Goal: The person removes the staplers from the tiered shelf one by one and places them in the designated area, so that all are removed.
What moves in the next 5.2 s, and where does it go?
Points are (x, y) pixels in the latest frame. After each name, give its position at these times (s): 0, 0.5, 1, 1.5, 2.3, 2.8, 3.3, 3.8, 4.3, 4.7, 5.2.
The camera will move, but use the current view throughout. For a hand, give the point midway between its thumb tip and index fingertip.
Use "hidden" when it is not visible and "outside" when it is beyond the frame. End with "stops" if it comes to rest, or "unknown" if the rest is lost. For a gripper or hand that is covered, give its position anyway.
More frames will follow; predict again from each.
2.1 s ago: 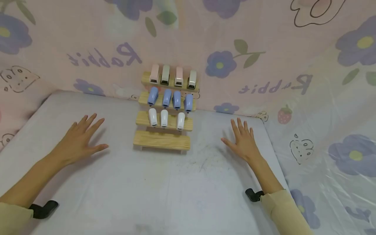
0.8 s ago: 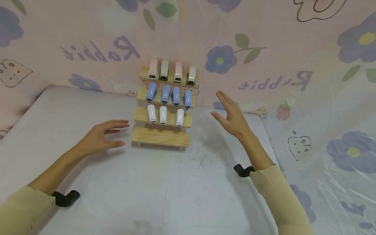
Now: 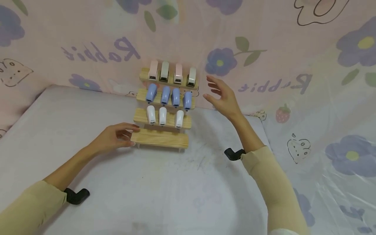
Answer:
pale green mini stapler: (192, 76) (192, 76) (192, 76) (193, 77) (205, 83) (206, 94) (206, 104) (205, 109) (203, 112) stops
right hand: (207, 86) (202, 77) (195, 75) (194, 75) (206, 82) (209, 93) (208, 104) (206, 108) (205, 111) stops

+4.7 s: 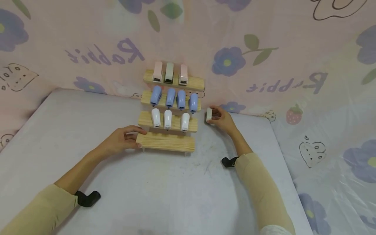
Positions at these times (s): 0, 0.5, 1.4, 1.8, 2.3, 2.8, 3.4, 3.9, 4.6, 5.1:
pink mini stapler: (183, 74) (183, 74) (183, 74) (183, 74) (183, 74) (183, 74) (183, 74) (183, 74) (196, 75) (205, 79)
right hand: (210, 114) (210, 115) (215, 102) (216, 94) (212, 84) (199, 77) (188, 72) (184, 72) (197, 73) (206, 77)

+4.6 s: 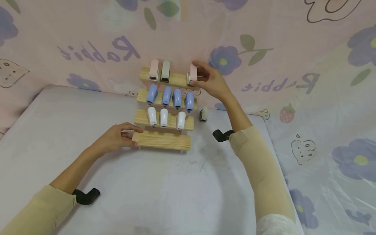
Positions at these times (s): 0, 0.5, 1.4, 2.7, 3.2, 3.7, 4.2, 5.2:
pink mini stapler: (193, 74) (202, 78) (213, 93) (213, 113) (211, 114) stops
right hand: (193, 72) (202, 76) (215, 92) (214, 112) (212, 114) (212, 115) (213, 113) (217, 105)

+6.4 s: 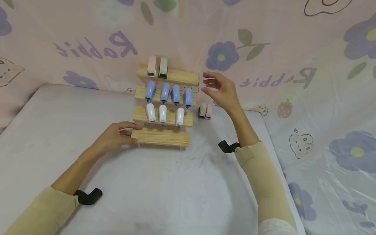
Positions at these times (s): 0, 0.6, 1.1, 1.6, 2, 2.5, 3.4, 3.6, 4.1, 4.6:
pale green mini stapler: (163, 67) (163, 67) (163, 67) (163, 67) (163, 66) (164, 67) (179, 71) (184, 71) (196, 74) (208, 79)
right hand: (205, 82) (189, 70) (175, 67) (165, 65) (164, 65) (165, 65) (180, 68) (186, 70) (199, 73) (210, 79)

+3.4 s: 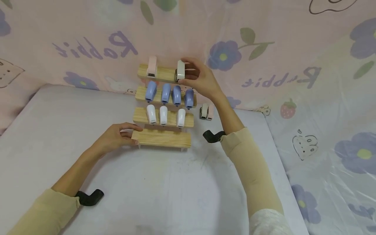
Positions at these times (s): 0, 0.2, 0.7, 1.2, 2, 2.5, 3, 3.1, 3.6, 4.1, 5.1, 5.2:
pale green mini stapler: (180, 71) (185, 72) (198, 74) (209, 79) (218, 97) (219, 106) (219, 111) (219, 112) (216, 113) stops
right hand: (181, 69) (187, 71) (200, 74) (212, 79) (221, 96) (223, 106) (222, 111) (221, 112) (219, 113) (219, 113) (223, 102) (222, 100)

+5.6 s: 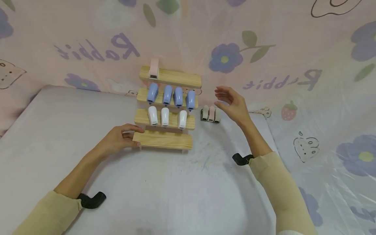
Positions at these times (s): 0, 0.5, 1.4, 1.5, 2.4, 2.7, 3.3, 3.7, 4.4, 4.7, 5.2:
pink mini stapler: (154, 68) (154, 68) (154, 68) (154, 68) (154, 68) (153, 68) (159, 66) (167, 66) (181, 71) (187, 75) (198, 77)
right hand: (218, 95) (210, 83) (178, 65) (175, 64) (156, 64) (154, 66) (159, 65) (167, 63) (182, 69) (188, 72) (200, 76)

